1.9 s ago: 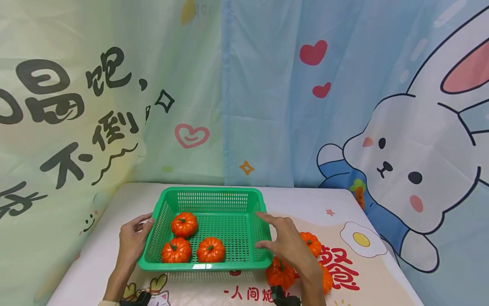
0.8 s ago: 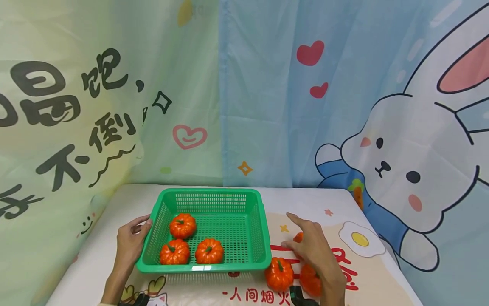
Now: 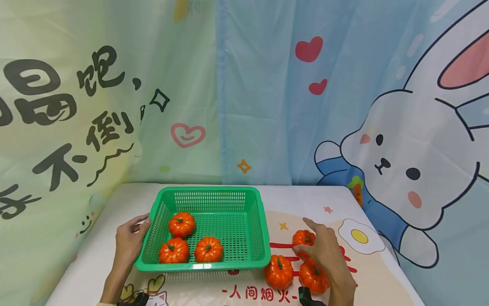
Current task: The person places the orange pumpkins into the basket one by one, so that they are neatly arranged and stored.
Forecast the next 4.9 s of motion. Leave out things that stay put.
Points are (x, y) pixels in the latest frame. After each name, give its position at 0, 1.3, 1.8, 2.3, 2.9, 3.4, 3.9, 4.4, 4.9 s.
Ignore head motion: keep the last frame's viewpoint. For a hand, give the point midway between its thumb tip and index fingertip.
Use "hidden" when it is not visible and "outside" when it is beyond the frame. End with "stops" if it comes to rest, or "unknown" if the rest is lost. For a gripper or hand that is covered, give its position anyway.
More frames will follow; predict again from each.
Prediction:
small orange pumpkin: (305, 243) (305, 243) (305, 242) (305, 242) (305, 240) (304, 238) (304, 235) (302, 233) (301, 231)
right hand: (303, 230) (309, 238) (308, 237) (309, 237) (308, 235) (307, 233) (308, 231) (306, 229) (304, 228)

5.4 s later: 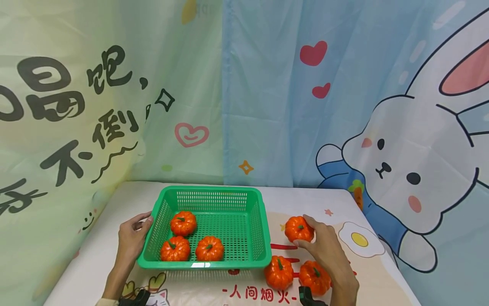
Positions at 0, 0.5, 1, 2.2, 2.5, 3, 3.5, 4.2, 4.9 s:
small orange pumpkin: (299, 229) (296, 225) (287, 218) (251, 209) (242, 210) (231, 212) (224, 211) (218, 212) (213, 214)
right hand: (302, 227) (299, 222) (292, 215) (254, 207) (246, 207) (234, 211) (226, 212) (221, 211) (218, 212)

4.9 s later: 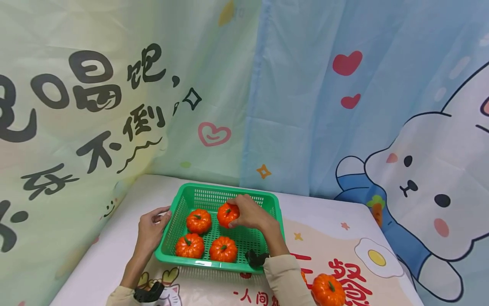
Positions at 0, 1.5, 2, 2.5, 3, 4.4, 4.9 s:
right hand: (233, 214) (232, 220) (232, 219) (234, 219) (234, 219) (267, 214) (284, 221)

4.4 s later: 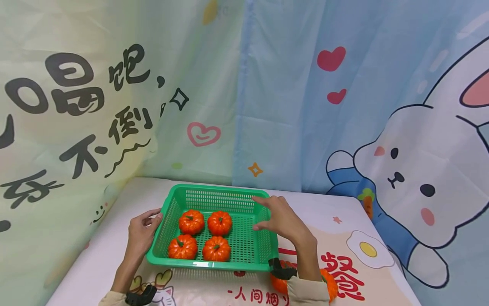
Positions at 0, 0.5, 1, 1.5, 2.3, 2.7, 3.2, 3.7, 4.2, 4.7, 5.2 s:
small orange pumpkin: (285, 276) (285, 276) (285, 276) (285, 276) (285, 276) (286, 277) (286, 277) (287, 277) (289, 274) (293, 271) (297, 268)
right hand: (257, 211) (275, 218) (283, 223) (288, 239) (286, 264) (286, 268) (284, 268) (285, 268) (288, 266) (292, 264) (296, 261)

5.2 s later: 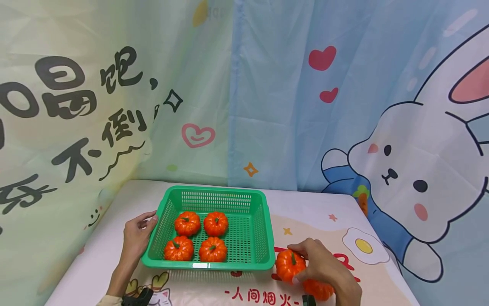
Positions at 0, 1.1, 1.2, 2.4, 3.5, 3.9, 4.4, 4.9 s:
small orange pumpkin: (290, 266) (292, 254) (292, 253) (288, 246) (268, 237) (259, 236) (251, 239) (247, 244)
right hand: (293, 259) (294, 249) (294, 249) (289, 242) (271, 233) (265, 232) (254, 235) (250, 240)

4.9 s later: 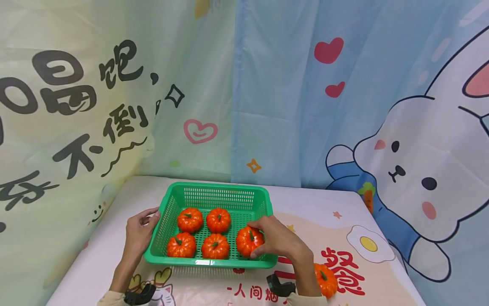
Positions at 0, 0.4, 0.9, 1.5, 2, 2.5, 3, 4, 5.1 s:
right hand: (253, 238) (251, 239) (250, 245) (250, 246) (251, 245) (251, 244) (252, 237) (278, 231) (310, 255)

